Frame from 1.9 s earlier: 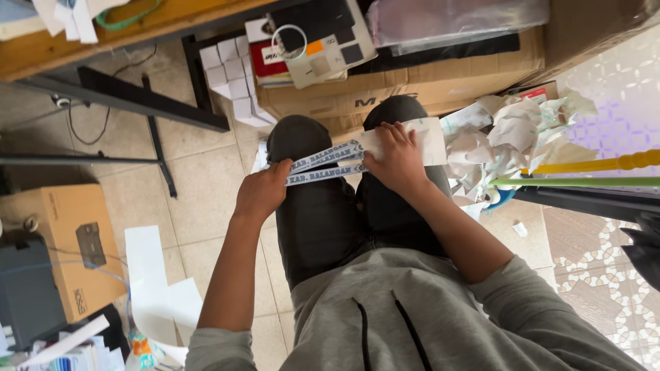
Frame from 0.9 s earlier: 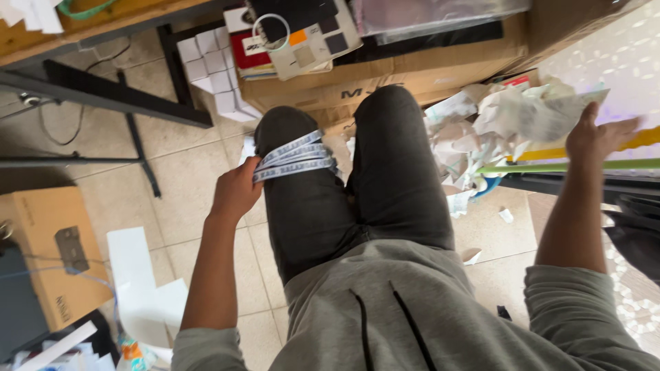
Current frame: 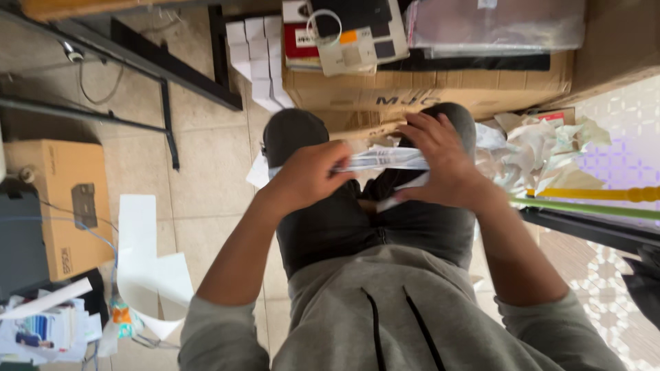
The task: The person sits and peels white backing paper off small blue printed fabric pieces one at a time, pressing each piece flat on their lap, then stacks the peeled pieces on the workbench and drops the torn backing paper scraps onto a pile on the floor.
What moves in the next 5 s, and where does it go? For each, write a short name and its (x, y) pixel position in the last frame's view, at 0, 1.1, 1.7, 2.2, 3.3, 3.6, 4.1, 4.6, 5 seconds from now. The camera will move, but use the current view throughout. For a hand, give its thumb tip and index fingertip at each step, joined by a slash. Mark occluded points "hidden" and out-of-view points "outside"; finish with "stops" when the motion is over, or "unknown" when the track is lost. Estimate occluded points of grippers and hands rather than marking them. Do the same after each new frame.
blue printed lanyard strips: (376, 160) (355, 171) (349, 173) (353, 172) (359, 151) (352, 129) (399, 76) (390, 26) (367, 31)
left hand: (355, 176)/(341, 165) (347, 190)/(349, 161) (359, 203)/(368, 130) (361, 201)/(372, 163) (352, 177)/(357, 135) (345, 159)/(350, 110) (362, 162)/(372, 160) (293, 148)/(302, 124) (292, 150)/(291, 108)
right hand: (396, 190)/(405, 134) (371, 194)/(369, 162) (365, 189)/(358, 163) (369, 191)/(368, 162) (382, 171)/(378, 147) (376, 137)/(358, 138) outside outside outside

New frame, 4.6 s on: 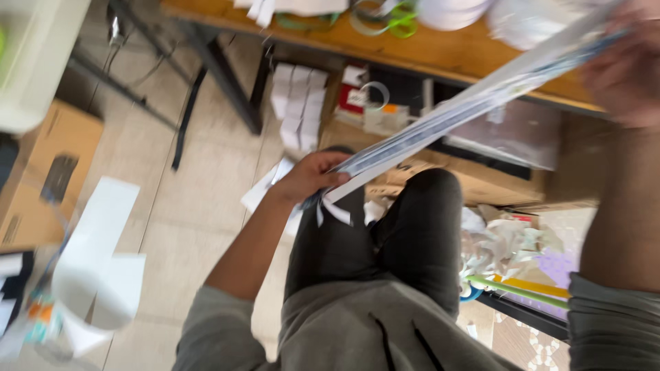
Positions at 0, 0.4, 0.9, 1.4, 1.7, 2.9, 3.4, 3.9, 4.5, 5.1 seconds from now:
blue printed lanyard strips: (454, 113) (446, 124) (380, 149) (382, 104) (398, 21) outside stops
long white backing paper strip: (273, 185) (273, 185) (273, 185) (273, 185) (273, 185) (273, 185) (273, 185) (268, 177) (267, 169) (236, 148)
left hand: (347, 179)/(358, 162) (342, 180)/(346, 147) (390, 144)/(397, 91) (414, 108)/(425, 89) (348, 48)/(361, 45) (243, 149)/(239, 143) (273, 223)/(265, 223) (270, 170)/(274, 174) (272, 161)/(273, 165) (286, 155)/(280, 145)
right hand: (615, 31)/(611, 33) (538, 54)/(544, 59) (398, 117)/(384, 102) (420, 41)/(407, 23) outside (309, 117)/(306, 110) (319, 173)/(319, 155) (285, 153)/(287, 139) (288, 158)/(292, 151) (287, 178)/(270, 143)

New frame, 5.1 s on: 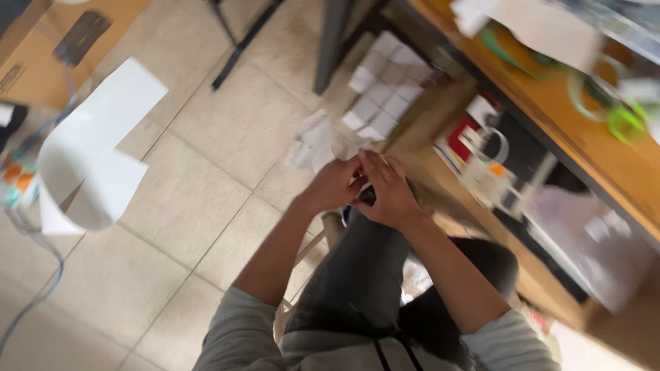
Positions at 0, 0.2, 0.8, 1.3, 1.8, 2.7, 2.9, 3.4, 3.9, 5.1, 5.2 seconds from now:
long white backing paper strip: (318, 144) (389, 233) (613, 366) (487, 300) (437, 283) (467, 301) (435, 280) (458, 298) (461, 292) (481, 301) (477, 298)
torn white paper scrap: hidden hidden hidden hidden hidden hidden hidden hidden (279, 235) (356, 256) (334, 251)
left hand: (368, 178)/(368, 163) (422, 234)/(423, 215) (475, 324)/(478, 297) (424, 247)/(423, 232) (366, 256)/(372, 255) (397, 230)/(395, 221) (385, 229)/(383, 216) (415, 243)/(412, 241) (296, 204)/(299, 210) (370, 243)/(369, 237) (345, 215)/(344, 211)
right hand: (357, 204)/(360, 158) (408, 231)/(422, 210) outside (569, 357)/(578, 350) (488, 367)/(497, 359) (561, 334)/(577, 325) (497, 291)/(511, 276) (412, 265)/(427, 237) (415, 248)/(434, 222) (449, 235)/(448, 231) (442, 233)/(445, 231)

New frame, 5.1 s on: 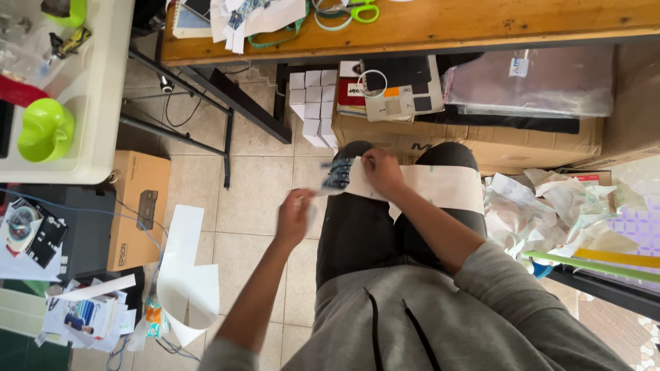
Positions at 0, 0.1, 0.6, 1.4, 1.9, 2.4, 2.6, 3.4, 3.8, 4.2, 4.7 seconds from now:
long white backing paper strip: (428, 185) (425, 186) (417, 182) (424, 183) (411, 178) (418, 174) (413, 172) (399, 169) (404, 170) (410, 168) (397, 167)
blue printed lanyard strips: (337, 174) (338, 178) hidden hidden hidden hidden (337, 155) (339, 164) (329, 165) (333, 165) (336, 168)
torn white paper scrap: (307, 211) (296, 219) (344, 186) hidden hidden hidden hidden hidden hidden hidden hidden
torn white paper scrap: hidden hidden hidden hidden hidden hidden hidden (313, 191) (527, 177) hidden hidden
left hand: (309, 197)/(308, 194) (286, 191)/(284, 190) (319, 155)/(330, 147) (379, 168)/(380, 163) (361, 163)/(365, 164) (353, 161)/(356, 161) (343, 178)/(345, 177) (306, 167)/(307, 162) (377, 160)/(370, 142) (374, 160)/(368, 154) (342, 169)/(345, 162)
right hand: (362, 157)/(362, 155) (359, 160)/(362, 157) (350, 202)/(350, 167) (573, 190)/(623, 172) (592, 192)/(641, 160) (360, 183)/(362, 153) (361, 178)/(360, 148) (352, 185)/(357, 159) (546, 168)/(546, 162) (497, 165)/(533, 147) (351, 175)/(349, 148)

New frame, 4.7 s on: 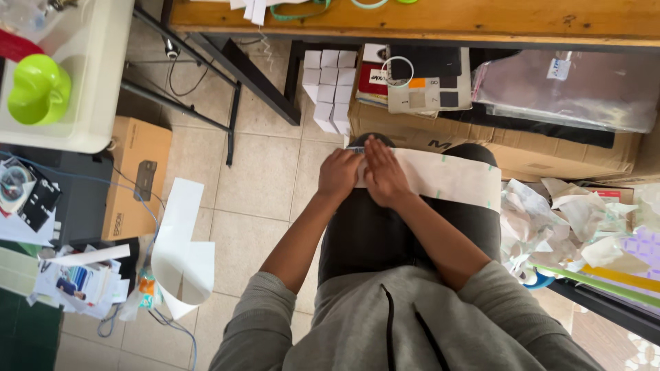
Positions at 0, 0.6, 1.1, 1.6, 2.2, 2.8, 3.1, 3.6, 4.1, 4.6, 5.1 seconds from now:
long white backing paper strip: (433, 176) (437, 181) (433, 199) (433, 199) (439, 189) (429, 184) (429, 181) (429, 186) (431, 183) (432, 181) (443, 182)
blue printed lanyard strips: (351, 161) (356, 166) (354, 167) (354, 167) (349, 158) (351, 159) (352, 160) (346, 174) (345, 178) (346, 177) (357, 167)
torn white paper scrap: hidden (275, 170) (404, 185) (487, 162) hidden hidden hidden hidden hidden hidden hidden
torn white paper scrap: hidden hidden hidden hidden hidden hidden hidden (337, 216) (296, 203) (260, 192) (368, 155)
left hand: (357, 162)/(361, 155) (270, 162)/(270, 160) (395, 169)/(395, 160) (379, 204)/(379, 200) (403, 161)/(397, 144) (357, 155)/(351, 152) (360, 180)/(356, 180) (346, 217)/(338, 202) (325, 194)/(333, 192) (257, 182)/(261, 176) (377, 166)/(375, 154)
right hand: (366, 170)/(367, 140) (370, 171)/(372, 135) (412, 169)/(404, 168) (510, 158)/(502, 153) (521, 164)/(567, 151) (365, 173)/(361, 149) (370, 170)/(366, 147) (365, 171)/(364, 145) (365, 171)/(364, 145) (378, 167)/(380, 137) (389, 157)/(392, 153)

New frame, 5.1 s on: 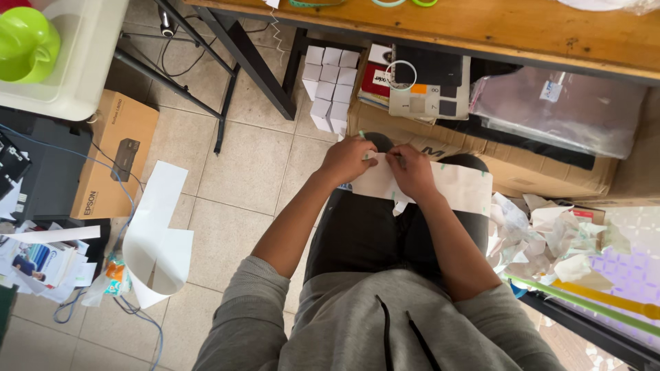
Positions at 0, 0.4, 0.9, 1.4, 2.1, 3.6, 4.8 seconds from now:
long white backing paper strip: (443, 183) (450, 188) (448, 184) (441, 181) (441, 181) (427, 182) (430, 177)
torn white paper scrap: (367, 153) (362, 187) (272, 181) (441, 203) hidden hidden hidden
left hand: (375, 164)/(374, 153) (354, 185)/(358, 177) (275, 167)/(273, 162) (436, 232)/(441, 182) (336, 156)/(343, 170) (249, 189)/(248, 195) (341, 181)/(342, 179)
right hand: (388, 157)/(390, 153) (392, 137)/(394, 139) (383, 152)/(391, 134) (445, 214)/(445, 201) (479, 197)/(521, 176) (357, 189)/(367, 155) (372, 153)/(374, 150)

